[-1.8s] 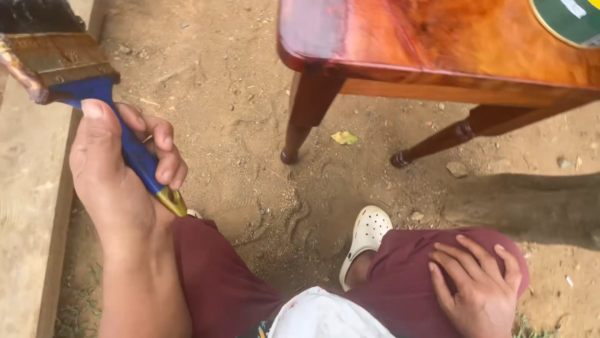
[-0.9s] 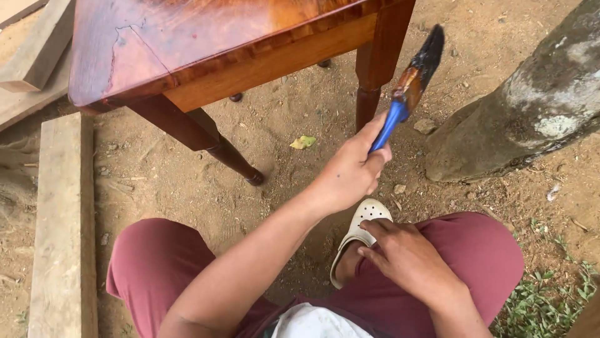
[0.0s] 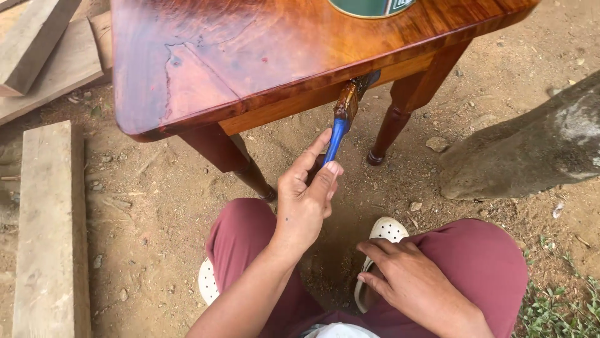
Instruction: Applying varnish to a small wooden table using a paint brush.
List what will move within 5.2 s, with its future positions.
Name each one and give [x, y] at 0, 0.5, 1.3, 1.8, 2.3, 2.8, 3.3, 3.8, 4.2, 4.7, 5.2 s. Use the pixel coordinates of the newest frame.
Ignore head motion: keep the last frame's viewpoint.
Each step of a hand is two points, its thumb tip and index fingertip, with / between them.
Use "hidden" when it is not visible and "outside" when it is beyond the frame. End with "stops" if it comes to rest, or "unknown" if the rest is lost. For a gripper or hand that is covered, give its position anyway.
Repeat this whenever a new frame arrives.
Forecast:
blue-handled paint brush: [342, 118] [174, 187] [280, 144] [185, 189] [151, 213] [244, 192] [348, 198] [366, 196] [371, 214] [381, 245] [309, 226]
left hand: [335, 167]/[326, 131] [174, 240]/[166, 204] [273, 193]/[274, 158] [183, 238]/[176, 205] [178, 262]/[141, 235] [265, 241]/[244, 205] [332, 245]/[324, 216] [341, 267]/[335, 219] [357, 294]/[362, 265] [377, 336]/[376, 324] [297, 247]/[280, 236]
right hand: [363, 277]/[360, 243] [296, 276]/[288, 246] [316, 270]/[311, 239] [317, 271]/[310, 238] [319, 270]/[313, 238] [329, 275]/[323, 240] [339, 253]/[327, 236] [363, 213]/[349, 208] [383, 223]/[363, 224] [390, 251]/[378, 254] [441, 202]/[435, 182]

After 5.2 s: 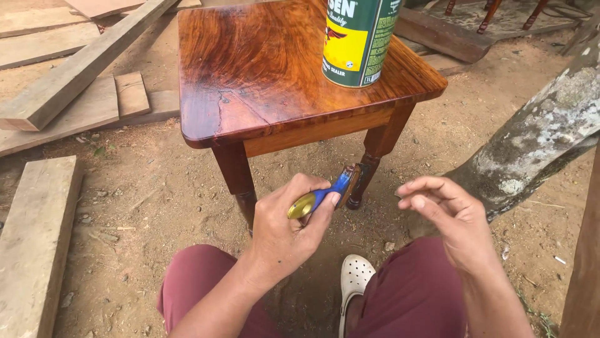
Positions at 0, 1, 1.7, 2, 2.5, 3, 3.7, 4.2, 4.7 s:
blue-handled paint brush: [341, 183] [297, 183] [341, 46] outside [406, 5] [390, 37] outside outside outside
green and yellow sealer can: [359, 36] [380, 37] [371, 39] [384, 52] [399, 81] [382, 73] [382, 55] [372, 44] [370, 42]
left hand: [333, 197]/[324, 189] [284, 185]/[279, 180] unknown
right hand: [415, 199]/[411, 188] [375, 65]/[407, 28] [353, 89]/[403, 23] [354, 96]/[401, 33] [350, 101]/[382, 56] [350, 103]/[375, 65] [351, 96]/[393, 42] [357, 71]/[387, 28] [354, 68]/[393, 24]

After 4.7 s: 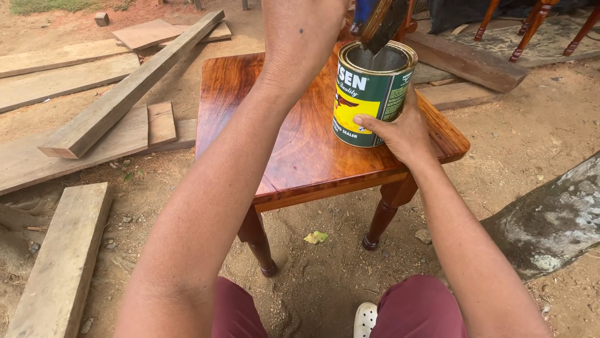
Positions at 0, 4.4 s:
right hand: [355, 120]/[397, 73] [304, 329]/[303, 297]

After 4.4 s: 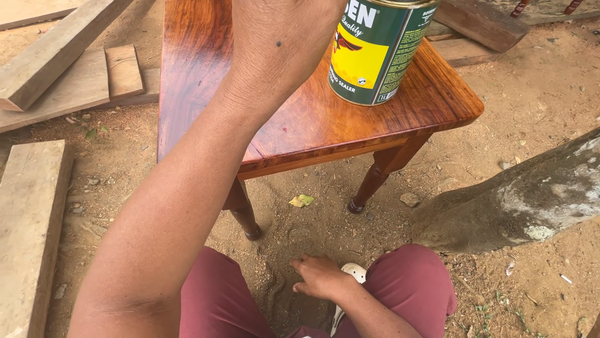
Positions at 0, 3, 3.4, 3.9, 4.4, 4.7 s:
blue-handled paint brush: hidden hidden [382, 125] [474, 138] [320, 168] [166, 205]
right hand: [295, 292]/[294, 262] [297, 287]/[295, 255] [298, 286]/[295, 255] [298, 277]/[295, 263] [302, 294]/[297, 263] [297, 297]/[291, 267]

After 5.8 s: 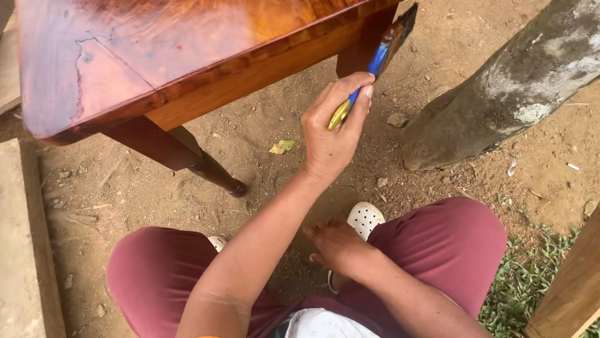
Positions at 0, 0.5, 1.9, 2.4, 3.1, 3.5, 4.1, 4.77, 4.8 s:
blue-handled paint brush: [381, 56] [323, 62] [185, 129] [77, 213] [216, 207] [249, 177] [302, 103] [456, 52] [465, 50]
left hand: [369, 93]/[370, 78] [316, 115]/[311, 101] [191, 180]/[186, 166] [79, 265]/[67, 259] [245, 255]/[214, 236] [300, 282]/[293, 276] [317, 274]/[316, 267] [321, 285]/[310, 268] [321, 286]/[310, 269]
right hand: [313, 261]/[304, 228] [305, 268]/[294, 237] [273, 286]/[259, 259] [266, 289]/[252, 262] [243, 238]/[230, 217] [284, 196]/[282, 180] [336, 109]/[338, 95] [484, 68]/[497, 65] [487, 70]/[502, 67]

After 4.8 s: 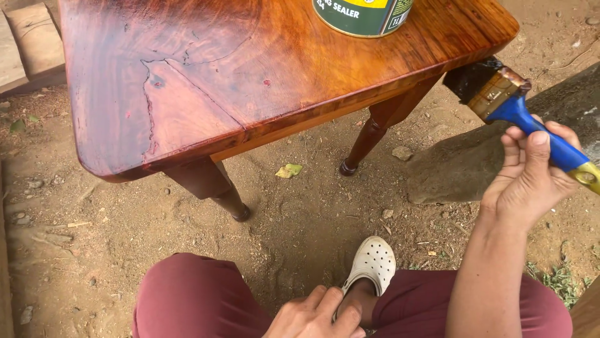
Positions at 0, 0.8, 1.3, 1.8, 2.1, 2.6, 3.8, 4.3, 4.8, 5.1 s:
blue-handled paint brush: [509, 108] [380, 146] [306, 178] [238, 206] [195, 230] [404, 174] [428, 161] [414, 144] [392, 161] [382, 177]
left hand: [358, 330]/[345, 310] outside/[338, 313] outside/[325, 319] outside/[311, 334] outside/[304, 332] outside/[308, 328] [316, 328]/[321, 303] [310, 332]/[318, 304] [308, 329]/[315, 302] [307, 327]/[314, 301]
right hand: [531, 129]/[544, 128] [393, 191]/[409, 183] [325, 236]/[341, 220] [258, 259]/[265, 246] [231, 271]/[233, 261] [428, 183]/[420, 178] [436, 171]/[431, 167] [425, 157]/[417, 152] [405, 173]/[399, 172] [400, 187]/[395, 187]

